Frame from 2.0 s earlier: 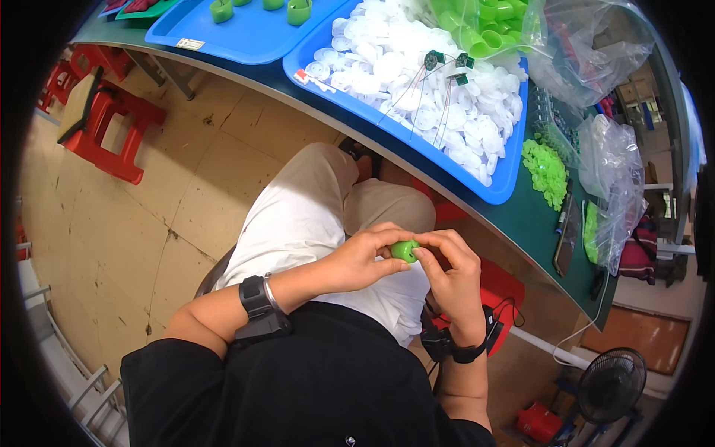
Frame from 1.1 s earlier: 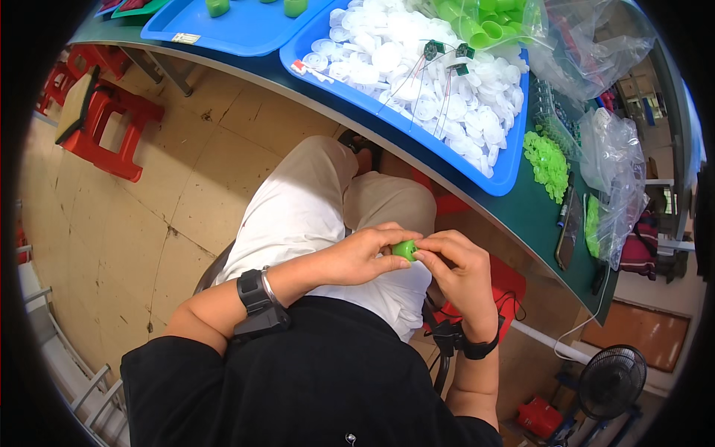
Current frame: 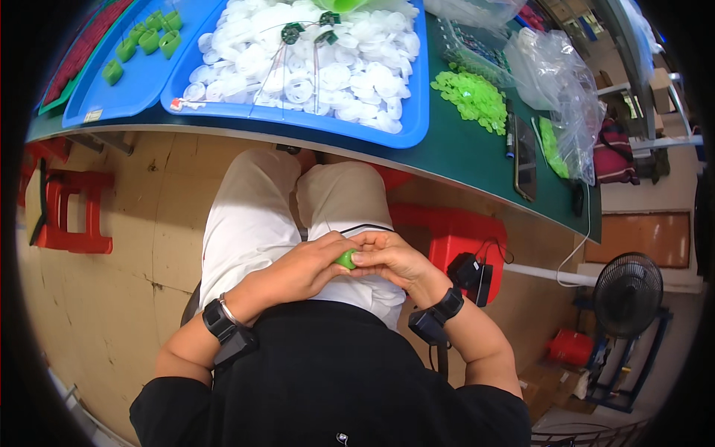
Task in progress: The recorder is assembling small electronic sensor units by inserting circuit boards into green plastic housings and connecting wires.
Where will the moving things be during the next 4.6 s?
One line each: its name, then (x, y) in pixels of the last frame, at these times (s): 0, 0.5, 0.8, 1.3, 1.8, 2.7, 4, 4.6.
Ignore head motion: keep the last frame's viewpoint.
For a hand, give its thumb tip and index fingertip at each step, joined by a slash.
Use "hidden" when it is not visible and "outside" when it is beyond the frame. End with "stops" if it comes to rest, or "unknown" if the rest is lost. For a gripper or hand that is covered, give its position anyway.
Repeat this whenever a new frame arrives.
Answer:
green plastic housing: (347, 259) (350, 252) (348, 257) (354, 238) (351, 239) (350, 249) (318, 233) (320, 230)
black marker pen: (509, 136) (509, 136) (509, 136) (509, 136) (509, 136) (509, 136) (509, 136) (530, 127)
left hand: (347, 270)/(361, 249) (349, 265)/(363, 237) (348, 269)/(362, 243) (358, 255)/(365, 224) (351, 251)/(357, 224) (339, 256)/(352, 235) (313, 199)/(330, 232) (319, 201)/(331, 227)
right hand: (354, 254)/(343, 245) (363, 241)/(347, 235) (356, 248)/(343, 241) (373, 225)/(355, 216) (366, 236)/(368, 227) (354, 241)/(355, 245) (521, 133)/(522, 128) (527, 161)/(520, 141)

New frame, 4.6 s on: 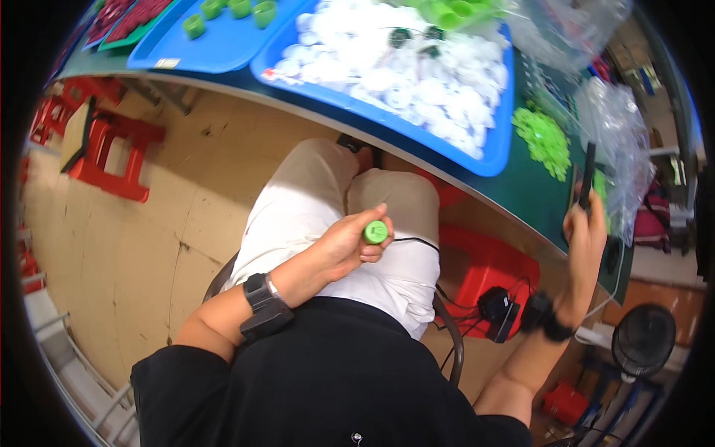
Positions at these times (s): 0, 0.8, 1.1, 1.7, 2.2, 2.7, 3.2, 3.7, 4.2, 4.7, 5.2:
green plastic housing: (375, 232) hidden hidden (368, 217) (363, 213) (366, 219) (367, 239) (367, 257) (364, 236) (370, 248) (368, 243)
black marker pen: (588, 177) (393, 251) (391, 251) (393, 234) (379, 233) (399, 231) (395, 245) (388, 261) (404, 247) (373, 246) (376, 230)
left hand: (381, 205)/(387, 232) (376, 213)/(379, 229) (368, 212)/(369, 231) (361, 192)/(374, 208) (352, 195)/(363, 210) (366, 183)/(374, 209) (375, 198)/(374, 237) (380, 228)/(371, 255) (370, 205)/(372, 232) (378, 215)/(379, 240) (367, 209)/(372, 230)
right hand: (579, 209)/(576, 188) (407, 270)/(403, 246) (419, 271)/(394, 243) (403, 251)/(401, 226) (392, 250)/(389, 225) (409, 251)/(402, 224) (420, 261)/(398, 243) (413, 271)/(387, 260) (403, 254)/(402, 235) (384, 255)/(382, 247) (375, 247)/(381, 244)

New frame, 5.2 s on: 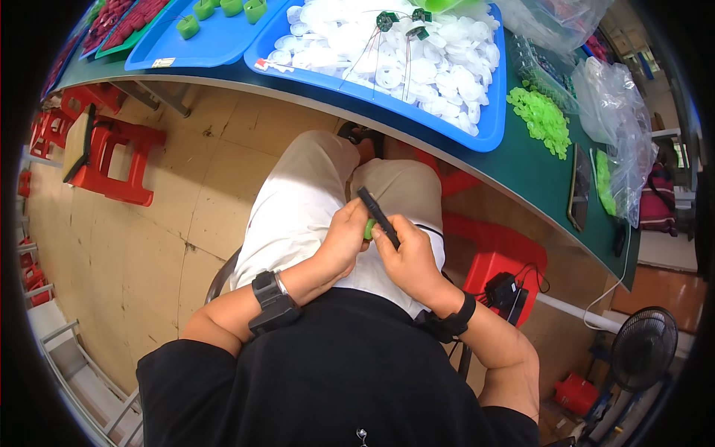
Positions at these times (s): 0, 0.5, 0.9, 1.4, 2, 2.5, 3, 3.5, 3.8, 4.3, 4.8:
green plastic housing: (370, 229) (381, 233) (379, 223) (386, 209) (213, 27) (215, 23) stops
black marker pen: (379, 217) (432, 211) (539, 167) (517, 127) (507, 137) stops
green plastic housing: hidden hidden hidden hidden hidden hidden hidden hidden hidden (405, 183) (393, 221)
small circuit board with wires: (419, 32) (419, 32) (419, 32) (419, 32) (419, 32) (419, 32) (419, 32) (424, 39) (426, 35) (450, 170) (413, 220)
left hand: (368, 196)/(374, 216) (385, 196)/(390, 232) (378, 187)/(393, 220) (387, 211)/(402, 198) (218, 29)/(210, 9) outside outside outside outside (420, 213)/(435, 151) (401, 237)/(407, 205)
right hand: (377, 233)/(383, 230) (437, 217)/(438, 199) (549, 177)/(551, 163) (515, 126)/(515, 105) (535, 129)/(541, 117) (545, 128)/(551, 114) (405, 37)/(419, 37) (424, 35)/(428, 30) (426, 35)/(432, 32) (456, 183)/(462, 150) (425, 220)/(419, 211)

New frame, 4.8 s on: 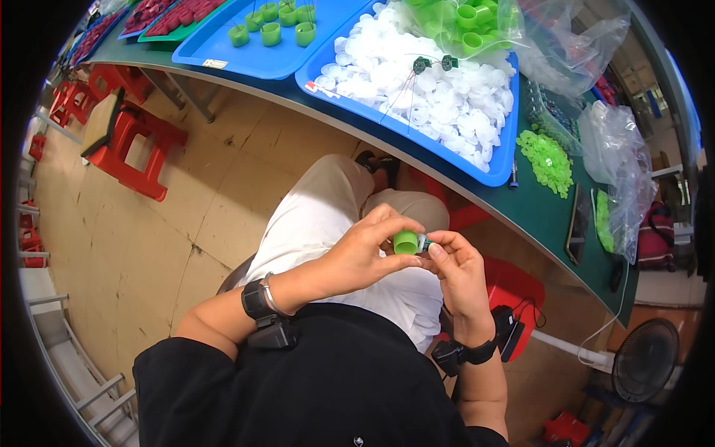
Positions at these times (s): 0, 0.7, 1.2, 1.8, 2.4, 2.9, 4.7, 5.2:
green plastic housing: (407, 242) (415, 247) (420, 258) (417, 256) (418, 259) (400, 231) (397, 263) (398, 266)
left hand: (412, 258)/(420, 229) (410, 262)/(429, 234) (411, 267)/(432, 245) (412, 266)/(429, 243) (410, 269)/(429, 245) (404, 244)/(411, 223) (405, 237)/(404, 257) (408, 242)/(404, 260)
right hand: (435, 245)/(429, 236) (431, 249)/(425, 234) (430, 256)/(424, 230) (430, 255)/(421, 233) (431, 259)/(427, 229) (534, 199)/(531, 189) (407, 262)/(406, 260) (408, 264)/(410, 264)

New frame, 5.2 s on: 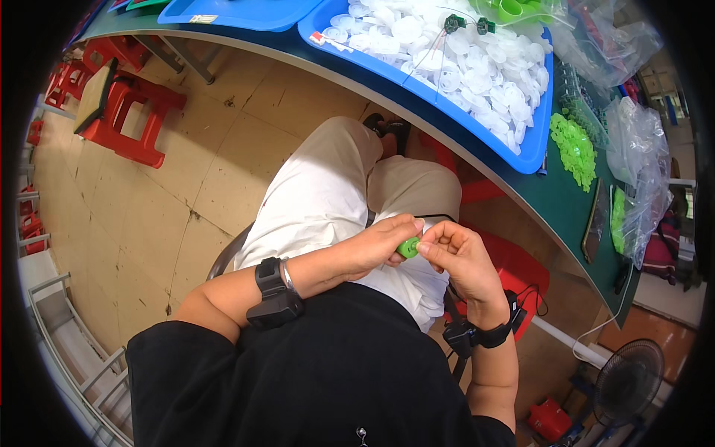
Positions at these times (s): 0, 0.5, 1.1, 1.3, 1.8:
left hand: (421, 221)/(416, 240) (423, 227)/(419, 245) (418, 222)/(415, 241) (419, 229)/(415, 244) (403, 229)/(405, 240)
right hand: (421, 246)/(423, 246) (421, 248)/(427, 246) (417, 246)/(419, 244) (415, 247)/(420, 245) (402, 244)/(406, 243)

